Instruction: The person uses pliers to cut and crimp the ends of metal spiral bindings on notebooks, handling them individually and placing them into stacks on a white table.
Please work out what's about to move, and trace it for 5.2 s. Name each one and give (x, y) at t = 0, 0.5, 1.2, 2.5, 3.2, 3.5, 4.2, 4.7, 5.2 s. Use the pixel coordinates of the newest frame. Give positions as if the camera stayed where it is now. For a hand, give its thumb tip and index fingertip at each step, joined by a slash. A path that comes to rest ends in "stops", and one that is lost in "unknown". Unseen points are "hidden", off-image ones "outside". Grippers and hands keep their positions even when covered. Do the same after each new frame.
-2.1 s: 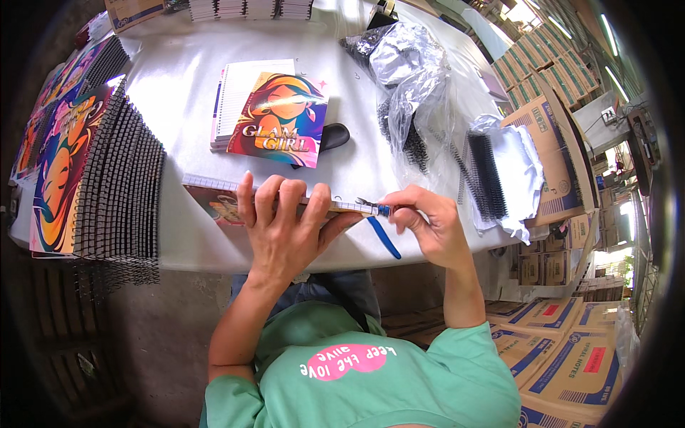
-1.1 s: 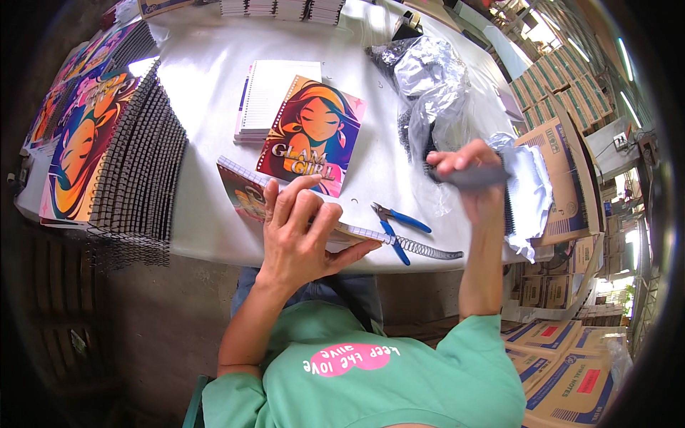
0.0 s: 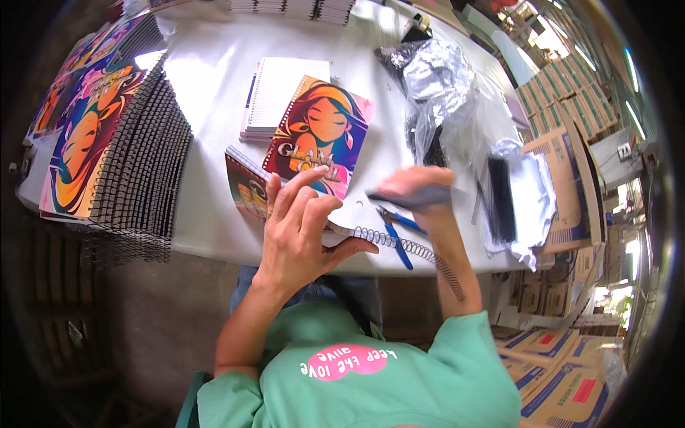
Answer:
Glam Girl notebook: (273, 203) (292, 206) (312, 209) (306, 201) (300, 174) (294, 161) (289, 177) (93, 137) (81, 130)
black rubber pad: (412, 197) (415, 218) (316, 173) (334, 134) (342, 148) stops
blue-handled pliers: (398, 229) (398, 229) (398, 229) (398, 229) (317, 232) (321, 256) (389, 221) stops
black spiral coil: (415, 248) (389, 227) (350, 207) (326, 186) (308, 159) (303, 156) (232, 96) (63, 129) (52, 139)
left hand: (374, 237)/(337, 206) (336, 218)/(280, 185) (324, 215)/(267, 168) (260, 170)/(237, 168) (272, 197)/(247, 192) (281, 201)/(256, 206) (98, 266)/(79, 228) (39, 186)/(48, 168) unknown
right hand: (396, 200)/(385, 203) (385, 216)/(388, 205) (329, 166)/(316, 161) (353, 158)/(353, 122) (310, 262)/(301, 221) (315, 277)/(298, 233) (464, 181)/(462, 116) (150, 50)/(154, 35) (301, 55)/(317, 21)

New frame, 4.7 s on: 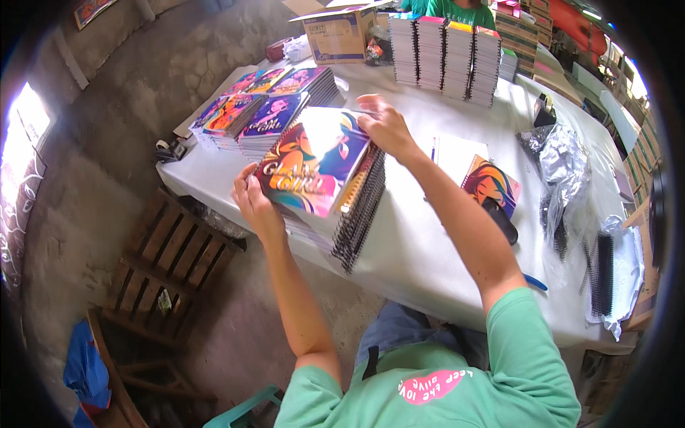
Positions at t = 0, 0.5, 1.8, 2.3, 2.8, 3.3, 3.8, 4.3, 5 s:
Glam Girl notebook: (484, 182) (484, 182) (491, 178) (485, 179) (493, 171) (495, 169) (455, 265) (438, 279) (461, 262)
black rubber pad: (500, 220) (500, 220) (499, 207) (497, 228) stops
left hand: (244, 176)/(255, 167) (201, 292)/(191, 252) (454, 172)/(456, 165) (452, 171)/(451, 173) (451, 166)/(436, 179) (460, 199)/(440, 175) (427, 270)/(402, 250) (477, 270)/(469, 248) (495, 273)/(488, 262)
right hand: (363, 113)/(362, 101) (466, 142)/(476, 114) (510, 161)/(510, 150) (507, 166)/(508, 155) (519, 163)/(523, 158) (534, 197)/(543, 182) (486, 287)/(499, 265) (474, 292)/(484, 274) (621, 219)/(623, 191)

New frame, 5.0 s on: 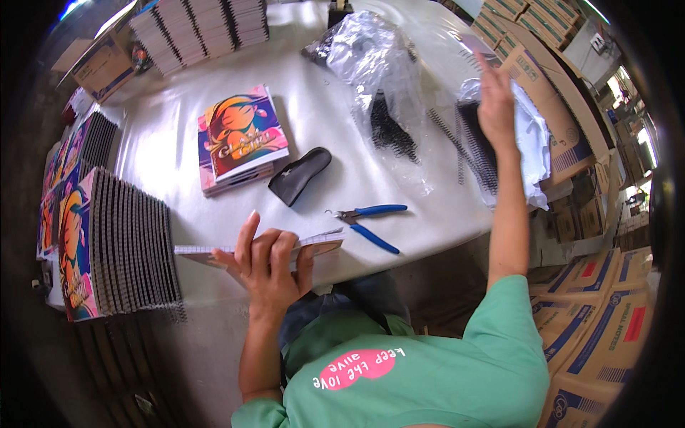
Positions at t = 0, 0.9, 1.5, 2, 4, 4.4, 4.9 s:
Glam Girl notebook: (260, 255) (261, 247) (255, 261) (253, 263) (250, 259) (240, 270) (229, 264)
black rubber pad: (300, 175) (300, 175) (300, 175) (345, 225) (438, 236) (336, 281) (330, 307)
black spiral coil: hidden (389, 230) (382, 254) (382, 250) (361, 249) (352, 278) (363, 262)
left hand: (310, 244)/(291, 237) (332, 242)/(312, 221) (324, 264)/(302, 257) (328, 251)/(297, 260) (304, 261)/(293, 251) (306, 274)/(278, 269) (304, 270)/(252, 255)
right hand: (488, 84)/(476, 51) (369, 244)/(352, 222) (327, 182)/(301, 170) (347, 219)/(335, 211) (448, 268)/(459, 186) (340, 269)/(319, 260) (330, 252)/(307, 254)

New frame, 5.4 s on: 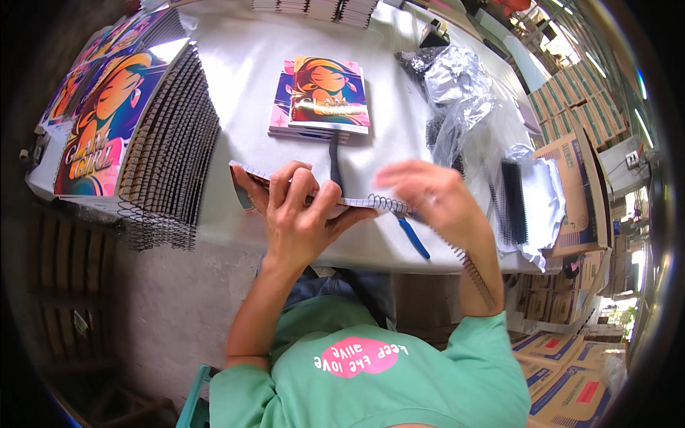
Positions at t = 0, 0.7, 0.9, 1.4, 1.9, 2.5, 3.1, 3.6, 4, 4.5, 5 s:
Glam Girl notebook: (300, 198) (308, 187) (307, 184) (296, 201) (305, 220) (296, 215) (305, 214) (329, 219) (331, 222) (333, 215) (343, 202)
black rubber pad: (335, 160) (335, 160) (335, 160) (335, 160) (330, 162) (369, 211) (362, 212) (340, 165) (306, 163) (307, 149) (323, 146)
black spiral coil: (444, 235) (405, 191) (409, 201) (418, 225) (405, 241) (394, 253) (394, 225) (375, 219) (359, 217) (356, 207) (362, 179)
left hand: (367, 209)/(329, 198) (365, 199)/(334, 181) (364, 200)/(336, 179) (348, 227)/(314, 202) (350, 232)/(307, 211) (355, 236)/(305, 209) (346, 226)/(292, 198) (333, 229)/(274, 187) (309, 209)/(248, 178) (306, 196)/(256, 166) (295, 183)/(279, 166)
right hand: (389, 199)/(390, 173) (381, 199)/(388, 184) (371, 207)/(380, 190) (389, 199)/(369, 190) (341, 162)/(325, 143) (373, 210)/(369, 202) (358, 176)/(346, 170) (343, 185)/(331, 176) (319, 179)/(301, 166) (329, 149)/(316, 133) (408, 239)/(423, 215)

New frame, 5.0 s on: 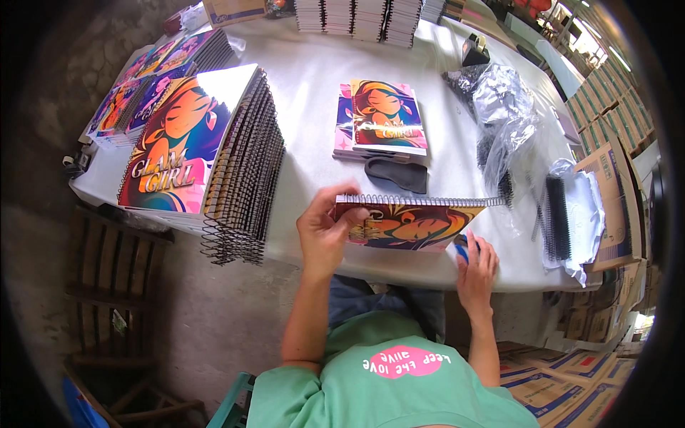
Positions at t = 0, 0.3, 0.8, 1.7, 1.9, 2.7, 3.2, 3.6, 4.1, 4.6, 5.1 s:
Glam Girl notebook: (407, 223) (393, 183) (397, 186) (404, 202) (360, 205) (188, 145) (184, 129) stops
Glam Girl notebook: (387, 116) (387, 116) (387, 116) (387, 116) (387, 116) (387, 116) (387, 116) (394, 104) (374, 202) (372, 217) (379, 229)
blue-handled pliers: (462, 249) (515, 242) (392, 230) (478, 245) stops
black spiral coil: (423, 201) (395, 167) (398, 176) (415, 169) (367, 162) (234, 171) (226, 140) (226, 140) hidden hidden hidden
left hand: (365, 205)/(350, 190) (353, 197)/(331, 188) (356, 206)/(343, 205) (307, 236)/(312, 210) (175, 323)/(159, 267) (119, 201)/(133, 167) (103, 298)/(94, 244) (358, 162)/(322, 133) (334, 215)/(311, 194) (384, 218)/(343, 189) (432, 235)/(417, 230)
right hand: (461, 257)/(475, 233) (493, 249)/(511, 219) (395, 259)/(375, 221) (451, 228)/(481, 188) (463, 137)/(469, 80) (275, 26)/(256, 19) (339, 58)/(353, 48) (413, 107)/(421, 103) (444, 221)/(451, 191) (410, 233)/(417, 215) (538, 194)/(544, 180)

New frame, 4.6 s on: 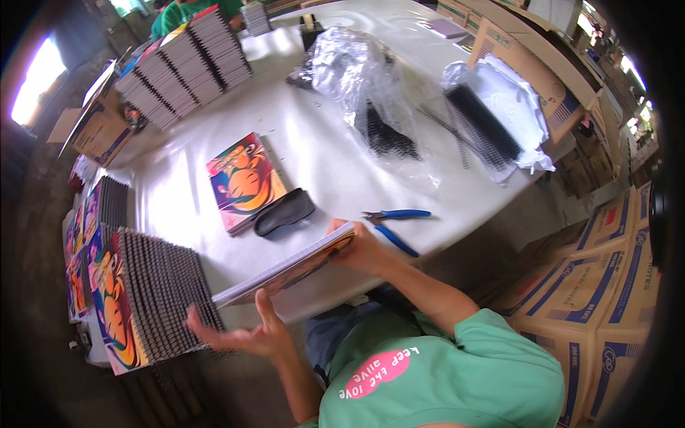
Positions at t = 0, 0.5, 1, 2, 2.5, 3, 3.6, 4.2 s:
Glam Girl notebook: (289, 267) (288, 283) (290, 277) (290, 273) (292, 274) (292, 275) (295, 286) (291, 290)
black rubber pad: (284, 213) (284, 213) (284, 213) (284, 213) (284, 213) (284, 213) (284, 213) (357, 255)
black spiral coil: hidden (450, 124) (453, 136) (387, 218) (381, 220) (384, 235) (393, 266) (395, 264)
left hand: (273, 282)/(220, 290) (323, 268)/(312, 269) (354, 262)/(314, 260) (368, 252)/(321, 261) (365, 255)/(326, 262) (355, 253)/(319, 260) (349, 279)/(316, 280) (351, 277)/(311, 289)
right hand: (326, 261)/(321, 241) (443, 117)/(440, 99) (451, 97)/(427, 86) (374, 233)/(358, 227) (368, 238)/(355, 233) (388, 248)/(362, 241) (325, 217)/(298, 219) (358, 248)/(354, 248)

